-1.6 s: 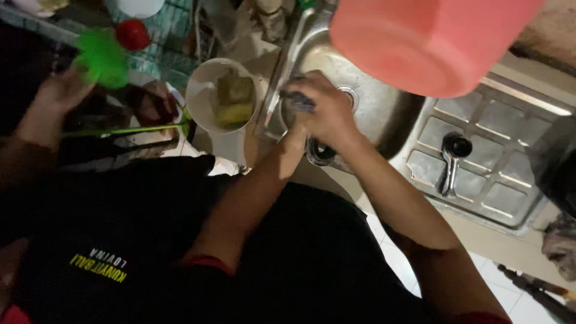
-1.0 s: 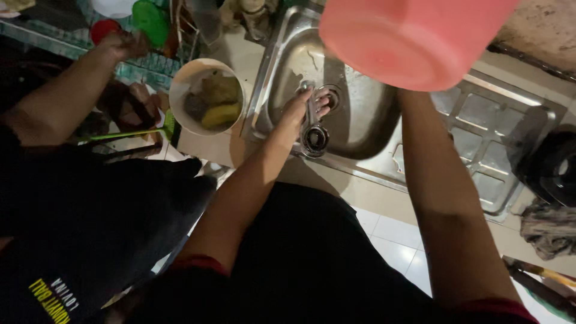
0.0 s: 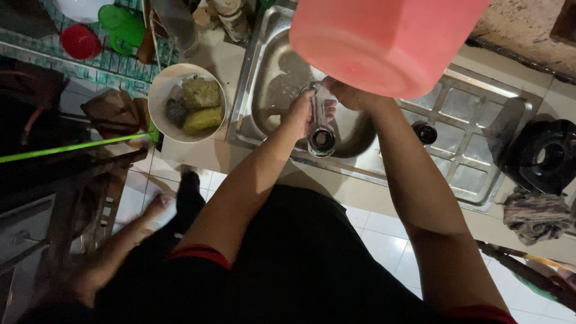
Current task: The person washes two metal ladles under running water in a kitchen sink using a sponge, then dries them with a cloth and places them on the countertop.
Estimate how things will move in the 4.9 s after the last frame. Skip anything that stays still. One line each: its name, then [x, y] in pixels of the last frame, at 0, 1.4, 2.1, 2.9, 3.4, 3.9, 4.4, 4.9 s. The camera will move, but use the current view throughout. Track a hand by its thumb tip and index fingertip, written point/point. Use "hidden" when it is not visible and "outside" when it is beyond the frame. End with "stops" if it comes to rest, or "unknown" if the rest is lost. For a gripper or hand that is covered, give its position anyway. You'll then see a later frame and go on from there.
metal ladle-shaped burner: [320, 124] [295, 97] [300, 97] [305, 101] [293, 103] [305, 102] [308, 103] [302, 106]
left hand: [312, 88]/[327, 94] [263, 86]/[270, 81] [303, 95]/[299, 84] [298, 89]/[293, 83] [262, 94]/[263, 95] [297, 95]/[301, 95] [297, 90]/[305, 94] [303, 101]/[304, 104]
right hand: [329, 82]/[332, 83] [321, 74]/[319, 65] [308, 80]/[303, 80] [301, 90]/[304, 73] [295, 103]/[300, 90] [310, 96]/[311, 91] [326, 92]/[327, 80] [325, 89]/[324, 80]

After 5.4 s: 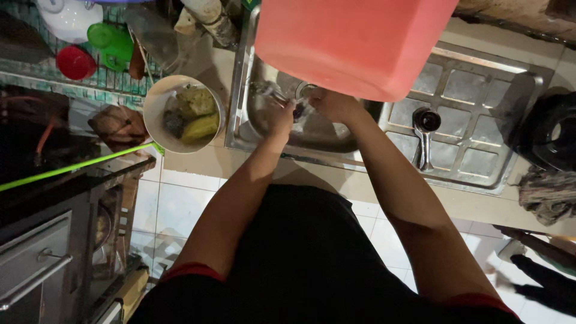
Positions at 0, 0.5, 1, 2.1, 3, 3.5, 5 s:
metal ladle-shaped burner: [282, 99] [277, 107] [280, 116] [300, 124] [330, 128] [306, 119] [335, 119]
metal ladle-shaped burner: [425, 133] [425, 133] [425, 133] [386, 143] [356, 143] [387, 149] [406, 145]
left hand: [294, 98]/[278, 98] [288, 106]/[282, 100] [278, 108]/[271, 102] [299, 111]/[306, 112] [326, 159]/[334, 126] [323, 138]/[317, 131] [339, 139]/[336, 129]
right hand: [312, 102]/[309, 97] [333, 58]/[331, 47] [415, 138]/[434, 131] [353, 161]/[357, 163] [336, 171]/[354, 149] [364, 154]/[375, 147] [368, 143]/[366, 130]

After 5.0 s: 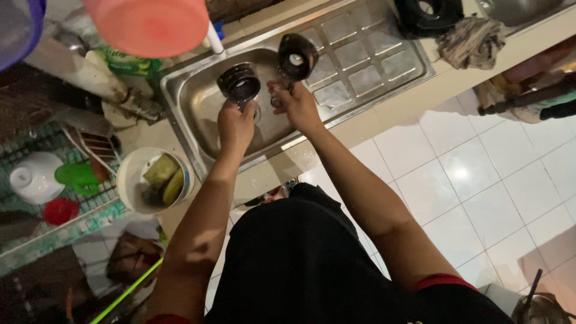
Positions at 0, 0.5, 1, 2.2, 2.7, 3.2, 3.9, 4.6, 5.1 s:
metal ladle-shaped burner: [241, 91] [233, 89] [218, 89] [251, 121] [321, 113] [318, 79] [450, 21] outside outside
metal ladle-shaped burner: [293, 66] [295, 68] [292, 76] [315, 120] [344, 96] [330, 56] [457, 13] outside outside
left hand: [255, 102]/[250, 98] [252, 99]/[247, 100] [236, 101]/[240, 102] [264, 131]/[268, 128] [324, 127]/[329, 126] [335, 90]/[328, 91] [458, 41]/[434, 49] outside outside
right hand: [277, 90]/[271, 85] [276, 88]/[271, 87] [273, 97]/[269, 99] [298, 129]/[300, 122] [346, 116]/[341, 113] [436, 152]/[439, 144] [458, 233]/[450, 237] [536, 225]/[523, 230] outside

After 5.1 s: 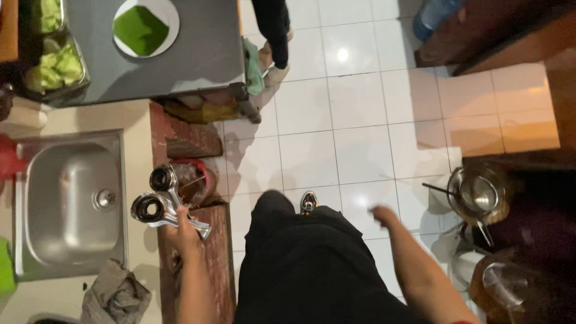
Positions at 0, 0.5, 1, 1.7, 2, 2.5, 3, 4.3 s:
metal ladle-shaped burner: [164, 213] [163, 172] [159, 133] [173, 87] [192, 51] outside outside outside
metal ladle-shaped burner: [168, 186] [170, 146] [167, 110] [186, 69] [204, 32] outside outside outside
checked dish cloth: hidden hidden outside [286, 29] [367, 92] [360, 76] hidden outside
left hand: [181, 209]/[180, 208] [179, 166]/[182, 176] [173, 128]/[175, 143] [189, 85]/[191, 99] [207, 50]/[209, 64] outside/[214, 9] outside outside
right hand: [358, 205]/[367, 216] [261, 47]/[260, 54] outside [296, 27]/[294, 29] [361, 80]/[370, 91] [376, 66]/[357, 81] outside/[331, 11] outside

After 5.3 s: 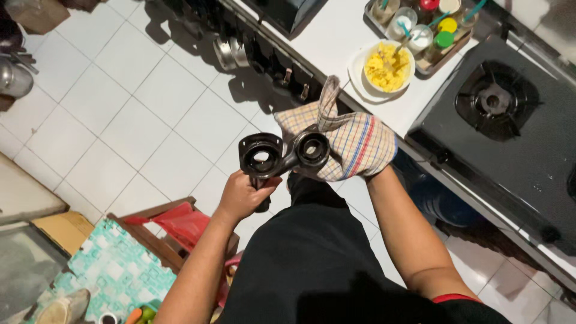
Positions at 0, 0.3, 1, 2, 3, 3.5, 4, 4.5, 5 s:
metal ladle-shaped burner: [261, 165] [267, 87] [296, 4] [337, 16] hidden hidden hidden hidden hidden
metal ladle-shaped burner: [301, 155] [304, 79] [373, 8] [358, 50] outside outside outside outside outside
checked dish cloth: [347, 142] [342, 86] [376, 34] [353, 65] outside outside outside outside outside
left hand: [277, 181]/[275, 175] [285, 107]/[278, 105] [308, 20]/[307, 32] [327, 39]/[326, 19] outside outside outside outside outside
right hand: [338, 122]/[336, 106] [339, 56]/[340, 46] [356, 28]/[356, 29] [344, 66]/[351, 72] outside outside outside outside outside

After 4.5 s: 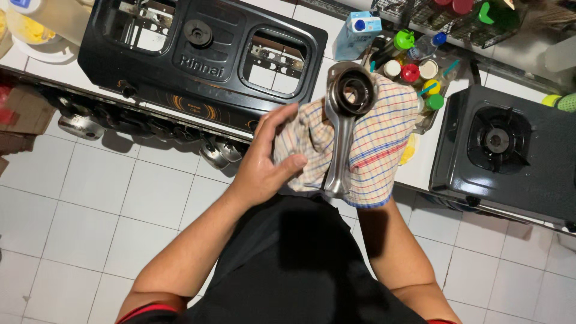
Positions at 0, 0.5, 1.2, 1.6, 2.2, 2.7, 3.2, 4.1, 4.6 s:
metal ladle-shaped burner: [346, 115] [278, 107] [290, 112] [272, 117] [270, 161] [269, 166] [284, 114] [284, 109] [320, 111]
checked dish cloth: [360, 144] [341, 151] [328, 155] [334, 109] [313, 154] [309, 147] [305, 158] [304, 141] [338, 133]
left hand: [309, 160]/[294, 105] [275, 90]/[279, 77] [294, 103]/[299, 94] [268, 106]/[274, 94] [288, 152]/[297, 127] [292, 151]/[301, 130] [284, 124]/[284, 96] [289, 131]/[283, 89] [302, 125]/[311, 88]
right hand: [335, 126]/[347, 97] [296, 163]/[292, 129] [310, 125]/[304, 103] [350, 111]/[357, 89] [299, 125]/[297, 110] [296, 120]/[302, 107] [302, 144]/[305, 132] [297, 142]/[308, 111] [333, 127]/[338, 100]

